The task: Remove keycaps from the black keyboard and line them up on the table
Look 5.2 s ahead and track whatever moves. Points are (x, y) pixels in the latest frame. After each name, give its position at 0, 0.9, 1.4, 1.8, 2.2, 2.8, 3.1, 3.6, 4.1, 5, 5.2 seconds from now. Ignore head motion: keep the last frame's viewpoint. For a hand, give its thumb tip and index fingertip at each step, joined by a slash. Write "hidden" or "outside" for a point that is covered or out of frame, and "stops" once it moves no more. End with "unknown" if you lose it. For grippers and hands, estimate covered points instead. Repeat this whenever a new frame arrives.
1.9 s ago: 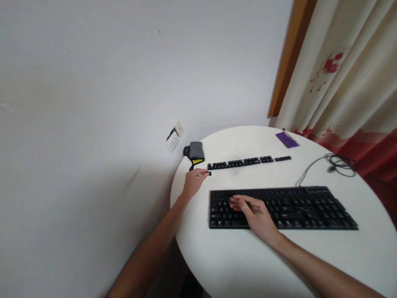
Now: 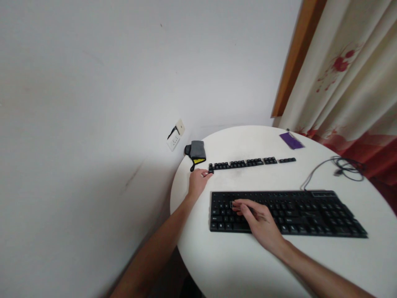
wire keycap puller: (236, 206) (234, 199) (222, 194) (225, 194) (227, 192) (241, 180) (238, 180) (240, 180) stops
black keycap: hidden hidden hidden hidden hidden (228, 189) (227, 189) (226, 186) (216, 173) stops
left hand: (212, 174)/(209, 172) (204, 169)/(208, 174) (204, 169)/(208, 174) (204, 169)/(208, 174) (206, 171)/(209, 176) (228, 193)/(229, 187) (228, 192)/(228, 188) (225, 188)/(226, 184) (218, 175)/(218, 174) (216, 174)/(215, 163) (216, 174)/(214, 163)
right hand: (240, 205)/(234, 203) (228, 199)/(228, 199) (217, 198)/(219, 202) (220, 197)/(224, 205) (222, 193)/(224, 203) (236, 177)/(232, 185) (234, 179)/(230, 185) (235, 178)/(232, 185) stops

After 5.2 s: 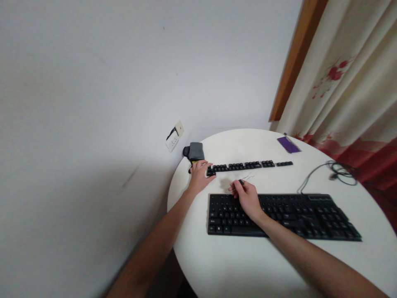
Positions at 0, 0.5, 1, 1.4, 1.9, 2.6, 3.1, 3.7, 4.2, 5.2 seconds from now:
wire keycap puller: (240, 182) (240, 182) (238, 184) (238, 183) (234, 187) (224, 197) (227, 192) (245, 179) (240, 180) (241, 180)
left hand: (214, 177)/(212, 165) (214, 176)/(212, 165) (214, 179)/(213, 167) (212, 176)/(210, 165) (212, 175)/(212, 165) (211, 173)/(212, 166) (211, 173)/(213, 168) (232, 192)/(232, 184) (229, 186)/(230, 182) (230, 191)/(234, 188)
right hand: (235, 179)/(231, 188) (235, 179)/(231, 188) (239, 179)/(233, 186) (238, 179)/(232, 187) (230, 187)/(229, 196) (222, 199)/(221, 206) (224, 192)/(224, 202) (243, 176)/(236, 181) (237, 178)/(229, 182) (239, 178)/(234, 187)

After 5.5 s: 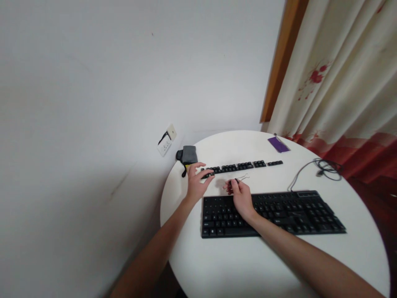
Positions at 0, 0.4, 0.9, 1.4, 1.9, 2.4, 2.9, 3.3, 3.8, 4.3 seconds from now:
wire keycap puller: (235, 181) (235, 181) (235, 182) (235, 182) (234, 183) (234, 182) (235, 182) (234, 182) (227, 192) (224, 197)
left hand: (214, 174)/(213, 171) (215, 176)/(214, 173) (214, 180)/(213, 175) (213, 179)/(211, 168) (213, 179)/(210, 166) (212, 179)/(210, 166) (211, 178)/(209, 165) (211, 178)/(209, 165) (208, 173)/(207, 164) (206, 172)/(207, 164)
right hand: (233, 179)/(227, 186) (232, 178)/(226, 185) (233, 179)/(227, 186) (233, 179)/(227, 186) (233, 179)/(227, 186) (233, 178)/(226, 186) (233, 179)/(227, 186) (232, 179)/(226, 187) (223, 193)/(224, 200) (222, 200)/(223, 206)

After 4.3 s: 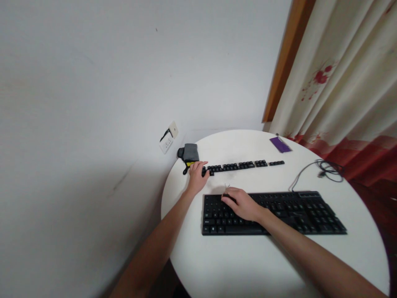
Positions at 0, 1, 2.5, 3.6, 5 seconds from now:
wire keycap puller: (225, 195) (230, 186) (241, 176) stops
black keycap: hidden hidden (232, 185) (217, 175) (215, 173)
left hand: (207, 171)/(208, 163) (209, 171)/(212, 168) (230, 188)/(236, 184) (218, 177)/(218, 174) (216, 176)/(214, 164)
right hand: (223, 199)/(224, 204) (226, 185)/(226, 198) (239, 174)/(234, 183) stops

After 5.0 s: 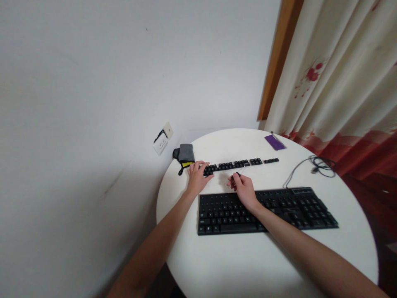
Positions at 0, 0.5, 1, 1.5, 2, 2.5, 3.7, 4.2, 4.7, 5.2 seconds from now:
wire keycap puller: (237, 175) (237, 175) (236, 175) (236, 175) (236, 175) (228, 187) (238, 180) (251, 173) stops
black keycap: hidden hidden hidden hidden hidden hidden (229, 194) (239, 182) (239, 185) (240, 187)
left hand: (212, 175)/(209, 164) (212, 176)/(209, 164) (211, 177)/(209, 164) (211, 175)/(208, 164) (207, 172)/(207, 164) (206, 171)/(208, 164) (217, 176)/(221, 174) (240, 186)/(241, 182) (237, 186)/(243, 182) (239, 189)/(245, 187)
right hand: (234, 172)/(228, 180) (234, 172)/(228, 181) (234, 172)/(228, 181) (234, 173)/(228, 181) (233, 173)/(228, 182) (225, 189)/(225, 195) (235, 179)/(231, 187) (249, 172)/(243, 178) (247, 173)/(242, 180) (247, 174)/(244, 183)

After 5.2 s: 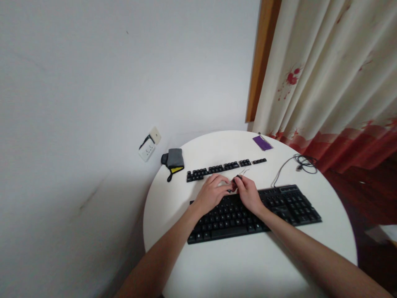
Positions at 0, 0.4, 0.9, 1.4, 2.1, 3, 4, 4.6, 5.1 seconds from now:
wire keycap puller: (238, 177) (239, 177) (238, 179) (238, 179) (237, 179) (231, 186) (224, 193) (237, 180) (237, 180)
black keycap: (230, 190) (209, 175) (206, 178) stops
left hand: (229, 192)/(235, 191) (211, 178)/(211, 175) (207, 181)/(207, 176) (206, 180)/(204, 168) (206, 180)/(203, 165) (210, 179)/(213, 171) (218, 185)/(221, 185) (228, 195)/(228, 187) (228, 193)/(231, 190)
right hand: (236, 177)/(234, 186) (236, 176)/(232, 183) (236, 177)/(232, 186) (235, 177)/(231, 186) (236, 178)/(232, 187) (229, 187)/(227, 194) (222, 196)/(223, 207) (235, 180)/(232, 188) (234, 180)/(232, 188)

